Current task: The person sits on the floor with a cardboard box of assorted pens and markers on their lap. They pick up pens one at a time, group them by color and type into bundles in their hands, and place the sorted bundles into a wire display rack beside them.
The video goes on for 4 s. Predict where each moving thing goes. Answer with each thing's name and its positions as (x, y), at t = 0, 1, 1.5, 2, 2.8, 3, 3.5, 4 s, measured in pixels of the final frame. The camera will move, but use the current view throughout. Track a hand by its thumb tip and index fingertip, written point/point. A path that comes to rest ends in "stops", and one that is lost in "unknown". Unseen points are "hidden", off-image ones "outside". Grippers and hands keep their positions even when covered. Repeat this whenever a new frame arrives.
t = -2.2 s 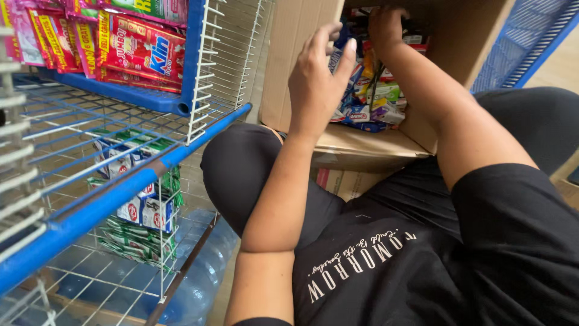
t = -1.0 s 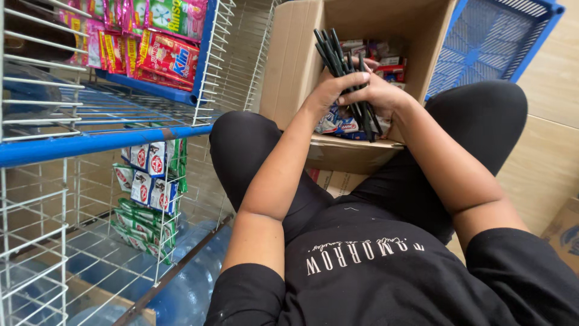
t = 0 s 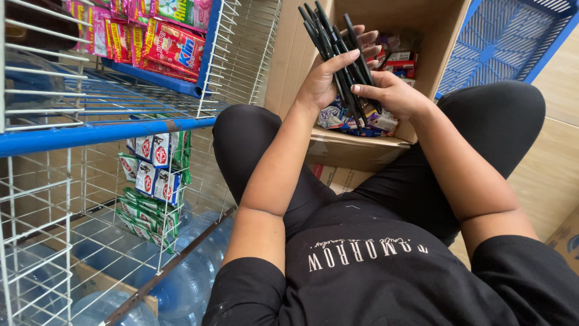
bundle of black pens: (340, 62) (346, 61) (347, 59) (316, 61) (329, 61) (343, 59) (347, 62) (346, 66)
left hand: (352, 54)/(363, 26) (353, 52)/(365, 27) (351, 54)/(365, 31) (318, 36)/(325, 24) (335, 38)/(348, 17) (339, 43)/(352, 19) (348, 48)/(362, 24) (359, 58)/(365, 48)
right hand: (356, 88)/(350, 88) (358, 80)/(354, 80) (360, 75)/(358, 67) (396, 67)/(406, 62) (374, 73)/(370, 69) (363, 82)/(359, 77) (351, 101)/(350, 94) (347, 101)/(346, 100)

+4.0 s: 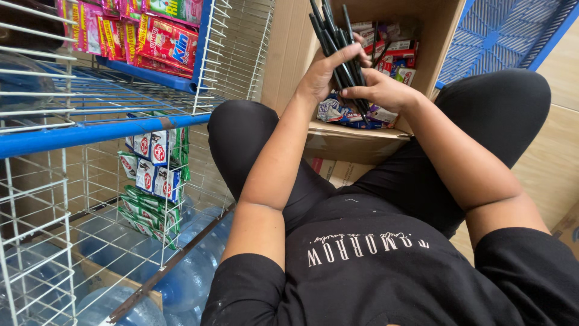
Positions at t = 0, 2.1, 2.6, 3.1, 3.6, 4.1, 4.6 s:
bundle of black pens: (342, 56) (309, 53) (301, 49) (293, 44) (284, 39) (289, 40) (281, 35)
bundle of dark green pencils: hidden (364, 67) (364, 67) (364, 67) (363, 62) (366, 55) (363, 56)
left hand: (354, 48)/(361, 36) (305, 33)/(306, 36) unknown

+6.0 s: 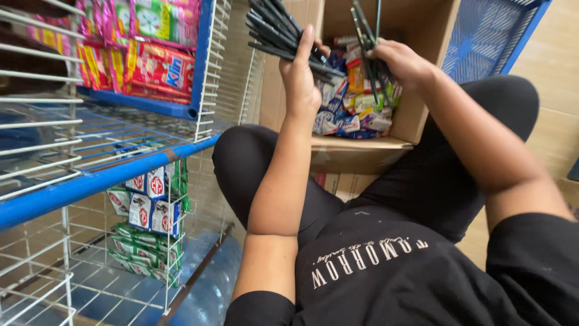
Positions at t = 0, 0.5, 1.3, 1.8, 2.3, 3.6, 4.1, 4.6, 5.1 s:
bundle of black pens: (288, 40) (326, 49) (342, 51) (335, 50) (301, 46) (340, 18) (325, 33) (328, 38) (328, 43)
bundle of dark green pencils: (369, 51) (397, 55) (403, 74) (387, 76) (353, 54) (371, 32) (404, 34) (398, 39) (399, 39)
left hand: (309, 30)/(312, 35) (354, 51)/(358, 41) (368, 64)/(369, 58) (358, 55)/(359, 45) (321, 38)/(321, 30) (365, 31)/(360, 25) (348, 31)/(348, 24) (352, 36)/(351, 30) (352, 38)/(352, 32)
right hand: (368, 52)/(360, 56) (376, 68)/(364, 74) (365, 104)/(358, 96) (357, 102)/(357, 90) (396, 68)/(388, 64) (373, 54)/(365, 51) (389, 37)/(384, 43) (384, 41)/(378, 44) (386, 41)/(381, 46)

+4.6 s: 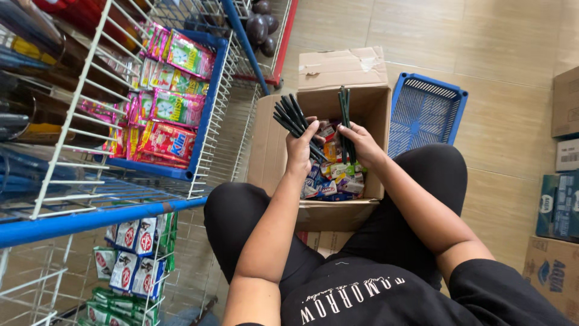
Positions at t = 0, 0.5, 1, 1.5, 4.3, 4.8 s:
bundle of black pens: (298, 125) (298, 128) (306, 133) (329, 154) (256, 120) (256, 121)
bundle of dark green pencils: (346, 125) (347, 125) (365, 126) (397, 162) hidden hidden
left hand: (315, 124)/(315, 120) (315, 125)/(315, 121) (324, 131)/(327, 126) (347, 151)/(351, 147) (267, 111)/(267, 107) (266, 111)/(266, 107)
right hand: (341, 127)/(337, 129) (343, 127)/(340, 130) (357, 133)/(357, 138) (387, 153)/(389, 171) unknown

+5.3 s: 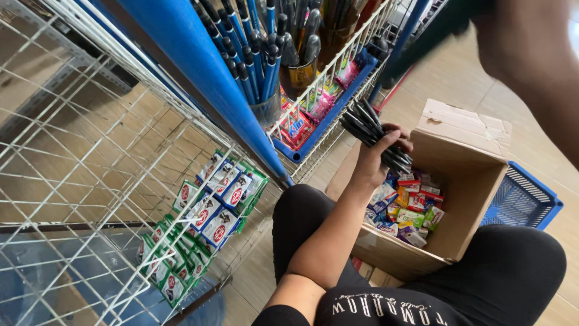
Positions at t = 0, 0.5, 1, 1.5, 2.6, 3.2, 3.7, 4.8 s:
bundle of black pens: (375, 136) (395, 140) (410, 151) (418, 156) (403, 163) (393, 154) (390, 154) (386, 152)
bundle of dark green pencils: (429, 38) (448, 117) (454, 137) (464, 140) (480, 149) (496, 153) (483, 155) (474, 153)
left hand: (395, 135)/(395, 131) (412, 154)/(422, 144) (430, 167)/(429, 152) (438, 175)/(437, 154) (422, 180)/(420, 169) (416, 163)/(420, 157) (406, 159)/(416, 156) (409, 154)/(413, 149)
right hand: (472, 11)/(467, 13) (435, 111)/(431, 115) (438, 141)/(435, 139) (445, 142)/(443, 143) (470, 147)/(464, 142) (495, 147)/(494, 138) (496, 151)/(488, 144) (468, 152)/(463, 143)

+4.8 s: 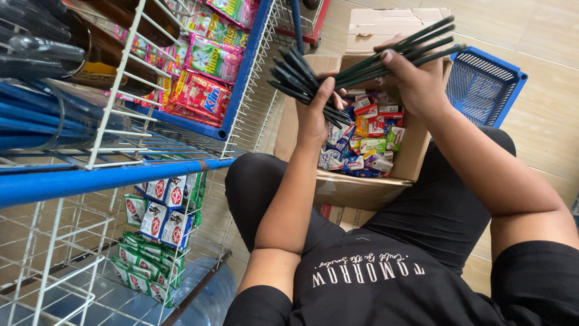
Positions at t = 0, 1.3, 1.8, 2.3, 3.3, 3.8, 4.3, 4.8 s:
bundle of black pens: (308, 87) (283, 72) (281, 73) (263, 80) (280, 110) (272, 111) (267, 121) (273, 122)
bundle of dark green pencils: (394, 56) hidden hidden hidden (225, 85) (249, 54) (405, 73) (370, 114)
left hand: (331, 81)/(335, 72) (300, 60)/(303, 49) (297, 60)/(301, 50) (274, 62)/(277, 52) (280, 93)/(286, 94) (273, 96)/(279, 97) (270, 105)/(275, 103) (277, 107)/(281, 107)

